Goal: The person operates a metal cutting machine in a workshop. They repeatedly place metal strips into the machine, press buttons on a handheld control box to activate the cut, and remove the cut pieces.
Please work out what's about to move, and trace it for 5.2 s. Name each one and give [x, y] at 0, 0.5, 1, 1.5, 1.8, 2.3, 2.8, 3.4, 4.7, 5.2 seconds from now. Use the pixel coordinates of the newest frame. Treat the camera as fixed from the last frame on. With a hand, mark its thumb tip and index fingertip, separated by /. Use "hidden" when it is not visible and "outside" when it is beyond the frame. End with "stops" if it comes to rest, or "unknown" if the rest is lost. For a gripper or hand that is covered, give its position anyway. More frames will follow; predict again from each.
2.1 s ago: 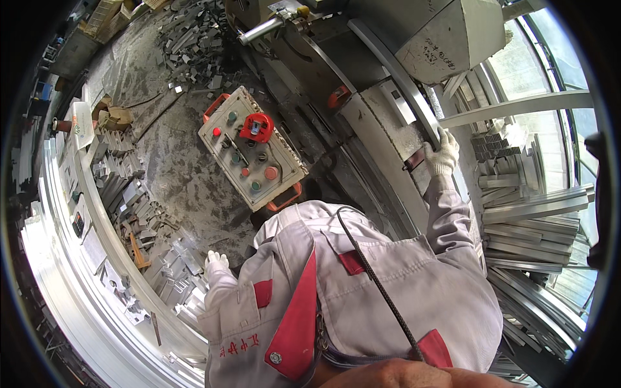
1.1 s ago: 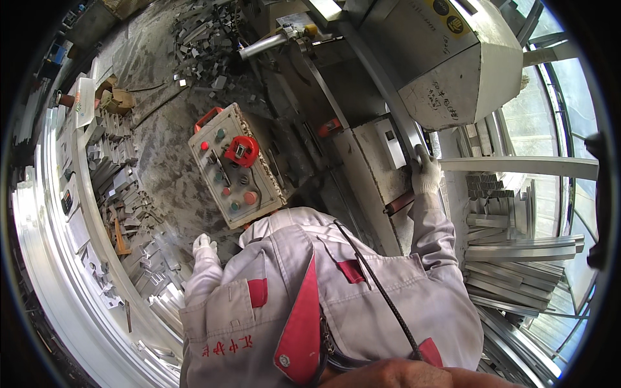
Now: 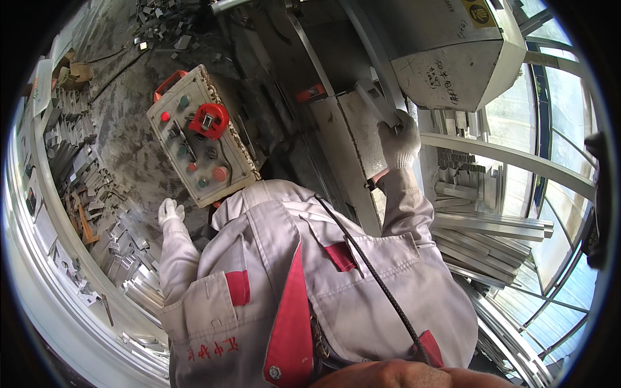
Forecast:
long aluminum bar: [387, 80] [371, 51] [371, 51] [388, 97] [388, 93] [394, 96] [393, 97] [391, 93] [395, 108] [399, 119]
short aluminum spacer block: [375, 103] outside outside [340, 2] [339, 0] [336, 1] [336, 1] [336, 1] [336, 1] hidden
left hand: [168, 199]/[166, 198] [176, 208]/[175, 207] [184, 220]/[184, 219] [188, 217]/[189, 216] [189, 219]/[188, 218] [171, 173]/[168, 171] [180, 138]/[171, 139] [177, 141]/[170, 136] [197, 176]/[200, 182] [197, 168]/[198, 176]
right hand: [383, 123]/[397, 112] [348, 6]/outside [343, 20]/[351, 4] [353, 23]/[342, 8] [353, 23]/[341, 5] [359, 18]/[342, 0] [355, 20]/[342, 0] [355, 17]/[342, 1] [401, 156]/[413, 142] [400, 154]/[409, 143]

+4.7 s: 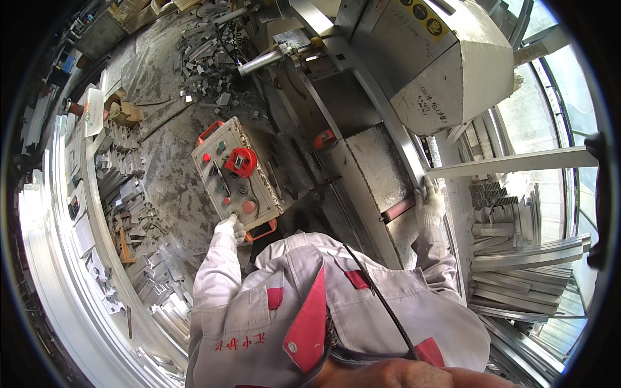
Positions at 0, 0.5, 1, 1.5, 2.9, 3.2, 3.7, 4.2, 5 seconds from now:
long aluminum bar: [406, 145] [412, 158] [414, 165] [415, 167] [416, 171] stops
left hand: [233, 214]/[235, 220] [233, 207]/[234, 214] [233, 204]/[234, 210] [231, 206]/[230, 212] [225, 206]/[224, 212] stops

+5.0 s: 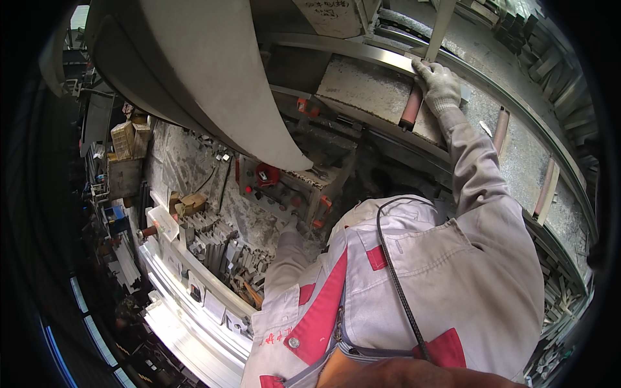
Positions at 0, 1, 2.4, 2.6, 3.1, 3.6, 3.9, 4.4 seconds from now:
long aluminum bar: [400, 62] [407, 67] [421, 76] [421, 76] hidden hidden hidden hidden
left hand: [293, 214]/[297, 218] [316, 248]/[297, 234] [327, 259]/[330, 261] [332, 267]/[337, 269] [338, 268]/[341, 272] [306, 238]/[307, 238] [288, 226]/[288, 226] [276, 199]/[273, 205]
right hand: [418, 76]/[415, 63] [431, 83]/[428, 67] [443, 123]/[444, 108] [415, 120]/[414, 104] [292, 60]/[284, 45] [269, 65]/[267, 50] [257, 43]/[263, 30] [255, 40]/[253, 36]

